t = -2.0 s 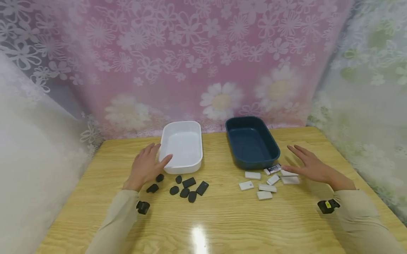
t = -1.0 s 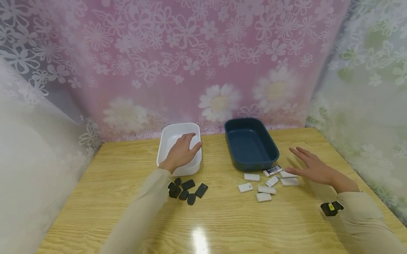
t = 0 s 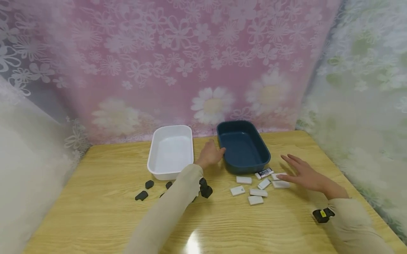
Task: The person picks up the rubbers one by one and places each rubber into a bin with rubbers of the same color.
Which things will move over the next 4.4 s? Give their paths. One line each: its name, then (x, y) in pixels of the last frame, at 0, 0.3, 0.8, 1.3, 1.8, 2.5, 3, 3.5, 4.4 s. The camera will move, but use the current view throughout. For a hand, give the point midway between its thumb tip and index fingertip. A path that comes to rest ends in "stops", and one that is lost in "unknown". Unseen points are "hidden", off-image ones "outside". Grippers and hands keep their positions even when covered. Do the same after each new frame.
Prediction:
white eraser with printed dark sleeve: (264, 173) (264, 173) (264, 173) (264, 173) (264, 173) (264, 173) (264, 174) (270, 168) (246, 141)
right hand: (285, 165) (285, 166) (284, 172) (276, 170) (268, 174) (269, 175) (270, 174) (276, 169) (252, 144)

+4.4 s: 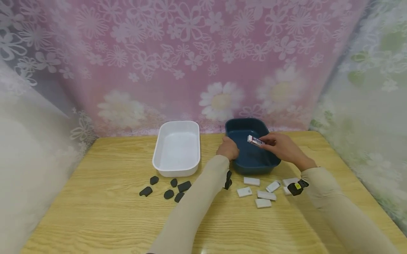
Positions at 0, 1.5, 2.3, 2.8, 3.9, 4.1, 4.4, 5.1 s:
white eraser with printed dark sleeve: (256, 141) (245, 152) stops
white rectangular eraser: (290, 181) (290, 181) (290, 181) (290, 181) (290, 180) (290, 180) (292, 171) (264, 138)
right hand: (263, 144) (252, 151) (291, 169) (291, 180) (291, 181) (291, 180) (296, 171) (268, 140)

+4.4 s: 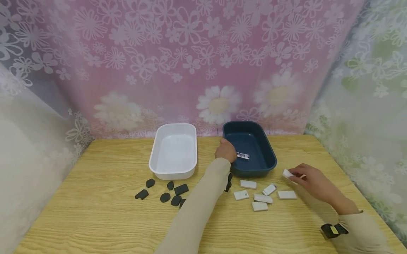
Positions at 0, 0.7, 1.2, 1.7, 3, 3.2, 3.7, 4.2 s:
white rectangular eraser: (288, 174) (260, 142) (246, 144) (243, 149) stops
white rectangular eraser: (287, 195) (287, 195) (287, 195) (287, 195) (287, 195) (287, 195) (285, 193) (285, 180)
right hand: (291, 175) (264, 144) (250, 146) (248, 151) (289, 177) (289, 190) (287, 194) (288, 180)

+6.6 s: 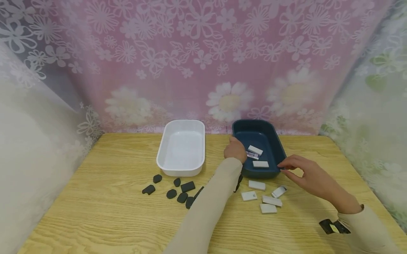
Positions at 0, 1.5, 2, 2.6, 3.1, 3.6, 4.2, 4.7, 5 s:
white eraser with small mark: (279, 191) (282, 189) (276, 158) (261, 148) (259, 148) (262, 155) stops
right hand: (284, 171) (286, 190) (282, 161) (267, 150) (266, 153) (265, 156) (272, 154) (280, 179) (276, 198)

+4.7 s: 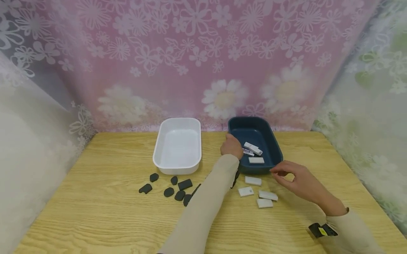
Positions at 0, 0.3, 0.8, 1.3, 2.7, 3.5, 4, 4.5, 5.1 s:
long white eraser: (268, 195) (268, 195) (268, 195) (269, 193) (267, 150) (255, 141) (253, 145) stops
right hand: (275, 174) (272, 193) (271, 195) (273, 193) (272, 151) (260, 142) (259, 146) (257, 150) (265, 147)

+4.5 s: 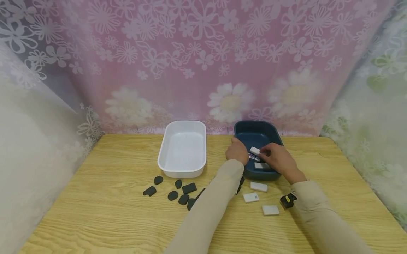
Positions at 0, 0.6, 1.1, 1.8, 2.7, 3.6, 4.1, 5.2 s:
wide white eraser: (270, 210) (270, 210) (270, 210) (270, 210) (278, 165) (258, 154) (257, 146) (264, 146)
right hand: (263, 155) (271, 152) (274, 187) (272, 211) (281, 167) (262, 154) (263, 148) (278, 159)

